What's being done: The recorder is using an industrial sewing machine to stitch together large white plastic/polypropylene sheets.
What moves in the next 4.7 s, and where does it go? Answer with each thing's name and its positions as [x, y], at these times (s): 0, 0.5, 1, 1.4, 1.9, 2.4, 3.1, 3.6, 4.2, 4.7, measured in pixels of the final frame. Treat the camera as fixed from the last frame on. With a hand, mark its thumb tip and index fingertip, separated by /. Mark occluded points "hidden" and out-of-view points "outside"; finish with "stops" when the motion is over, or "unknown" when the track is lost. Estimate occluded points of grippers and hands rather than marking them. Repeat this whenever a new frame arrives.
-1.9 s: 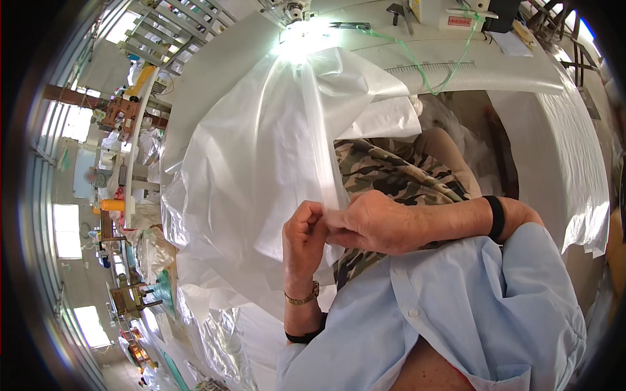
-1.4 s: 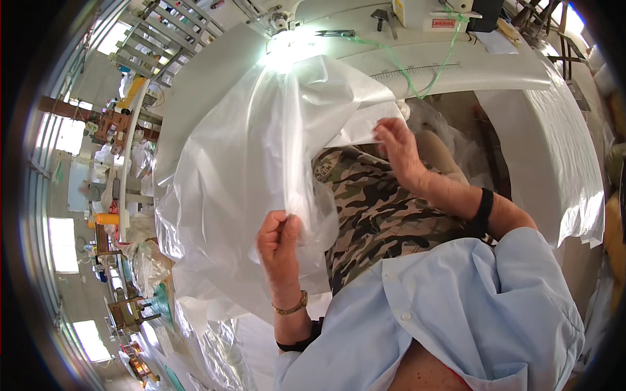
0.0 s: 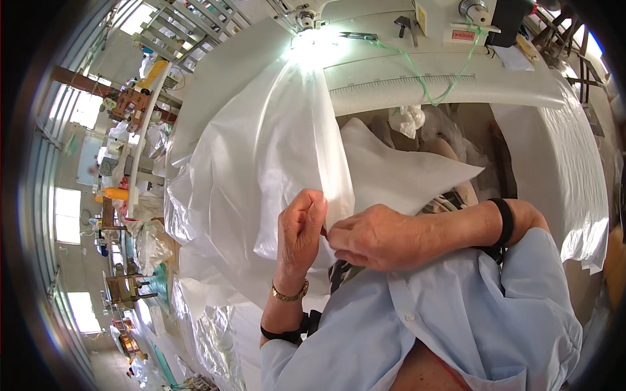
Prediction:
large white layered plastic sheet: [269, 176] [250, 159] [220, 168] [254, 193] [258, 203] [258, 203] [256, 199] [254, 192] [258, 171] [255, 159]
left hand: [327, 201]/[326, 208] [235, 171]/[234, 170] [283, 222]/[283, 220] [331, 215]/[330, 212] [323, 214]/[321, 203] [320, 197]/[314, 195] [310, 200]/[310, 187] [300, 200]/[302, 188] [332, 205]/[335, 192] [324, 160]/[318, 164]
right hand: [343, 256]/[344, 247] [294, 180]/[294, 144] [252, 214]/[237, 197] [319, 143]/[317, 137] [320, 164]/[322, 159] [321, 175]/[317, 164] [320, 153]/[320, 135] [320, 112]/[320, 94] [314, 80]/[317, 63] [319, 86]/[323, 68]

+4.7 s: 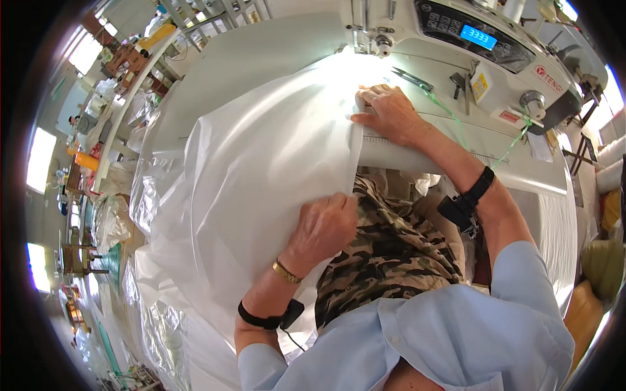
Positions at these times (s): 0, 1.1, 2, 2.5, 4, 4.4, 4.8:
large white layered plastic sheet: [264, 186] [258, 176] [252, 171] [253, 181] [262, 186] [247, 185] [252, 188]
left hand: [348, 210]/[342, 214] [358, 169]/[348, 140] [186, 212]/[178, 209] [295, 257]/[294, 261] [263, 236]/[262, 224] [230, 239]/[227, 232] [328, 269]/[316, 254]
right hand: [355, 120]/[362, 99] [365, 105]/[362, 92] [336, 229]/[319, 218] [322, 252]/[304, 224] [392, 253]/[383, 255] [374, 247]/[378, 245] [348, 244]/[347, 234]

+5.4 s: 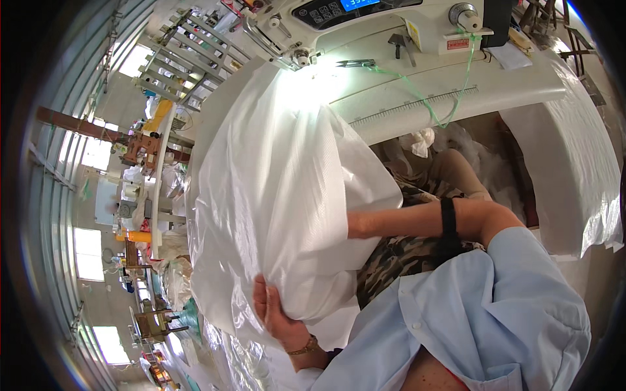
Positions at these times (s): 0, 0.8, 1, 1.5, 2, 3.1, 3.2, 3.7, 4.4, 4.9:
large white layered plastic sheet: [274, 200] [279, 203] [279, 205] [280, 206] [279, 208] [278, 218] [281, 217] [281, 213] [278, 214] [284, 214]
left hand: [273, 288]/[261, 275] [274, 278]/[275, 267] [271, 273]/[272, 264] [329, 262]/[324, 260] [296, 245]/[301, 253] [324, 241]/[324, 245] [343, 240]/[341, 245] [344, 243]/[350, 241] [341, 244]/[344, 244] [338, 244]/[341, 244]
right hand: [314, 240]/[303, 233] [334, 262]/[322, 257] [343, 273]/[338, 273] [341, 301]/[340, 293] [352, 185]/[350, 185] [363, 264]/[370, 257] [358, 268]/[366, 260] [371, 284]/[373, 276] [358, 241]/[358, 248] [340, 242]/[345, 247]

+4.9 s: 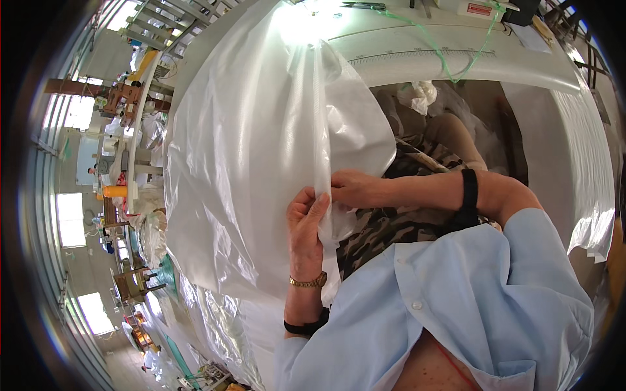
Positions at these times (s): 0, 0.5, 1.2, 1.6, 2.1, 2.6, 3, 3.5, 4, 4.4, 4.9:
large white layered plastic sheet: [264, 156] [255, 153] [244, 165] [249, 162] [230, 126] [242, 161] [244, 181] [241, 187] [243, 183] [241, 178] [245, 168]
left hand: [323, 194]/[327, 194] [326, 196]/[323, 204] [342, 194]/[338, 197] [333, 196]/[334, 202] [267, 195]/[265, 189] [334, 201]/[334, 198] [336, 205]/[333, 191] [325, 188]/[320, 180] [314, 193]/[309, 176] [299, 191]/[308, 179] [319, 198]/[319, 185]
right hand: [324, 193]/[329, 200] [385, 133]/[394, 121] [360, 222]/[360, 219] [354, 247]/[352, 243] [256, 182]/[249, 170] [338, 155]/[338, 146] [329, 153]/[329, 146] [331, 157]/[330, 145] [325, 123]/[324, 103] [323, 102]/[321, 80] [323, 65]/[319, 47]

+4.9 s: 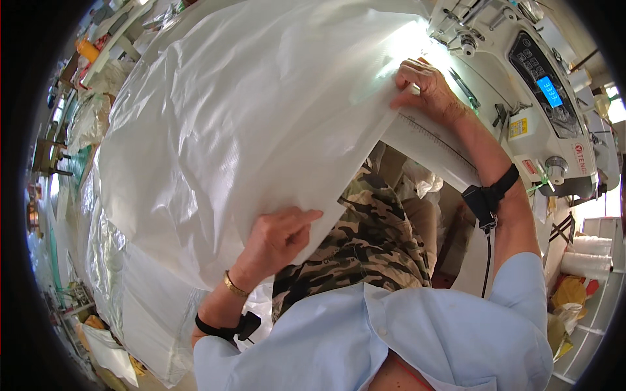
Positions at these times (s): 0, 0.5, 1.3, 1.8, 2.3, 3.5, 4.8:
large white layered plastic sheet: [245, 142] [265, 116] [263, 84] [256, 71] [275, 77] [307, 117] [312, 127]
left hand: [306, 228]/[316, 215] [335, 231]/[339, 227] [393, 127]/[388, 129] [410, 93]/[404, 86] [288, 192]/[280, 189] [359, 244]/[365, 238] [346, 233]/[333, 226]
right hand: [395, 103]/[408, 87] [396, 106]/[414, 86] [397, 103]/[414, 76] [411, 92]/[415, 78] [393, 130]/[403, 108] [358, 191]/[354, 168] [349, 258]/[343, 263]

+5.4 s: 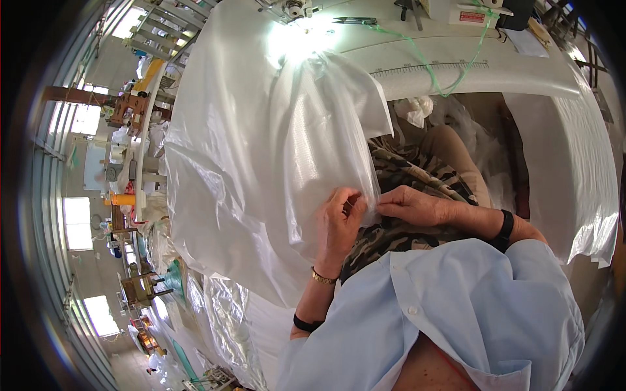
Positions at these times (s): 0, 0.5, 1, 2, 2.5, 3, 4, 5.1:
large white layered plastic sheet: [264, 156] [261, 157] [265, 153] [260, 164] [265, 152] [257, 144] [248, 163] [234, 183]
left hand: [362, 196]/[355, 194] [348, 194]/[348, 197] [341, 191]/[335, 181] [350, 183]/[345, 184] [343, 183]/[349, 187] [313, 178]/[315, 179] [336, 174]/[338, 157] [310, 151]/[314, 163]
right hand: [380, 207]/[380, 214] [389, 195]/[381, 197] [353, 215]/[354, 213] [368, 196]/[374, 191] [358, 217]/[359, 209] [325, 203]/[315, 181] [385, 129]/[385, 121] [341, 136]/[337, 116]

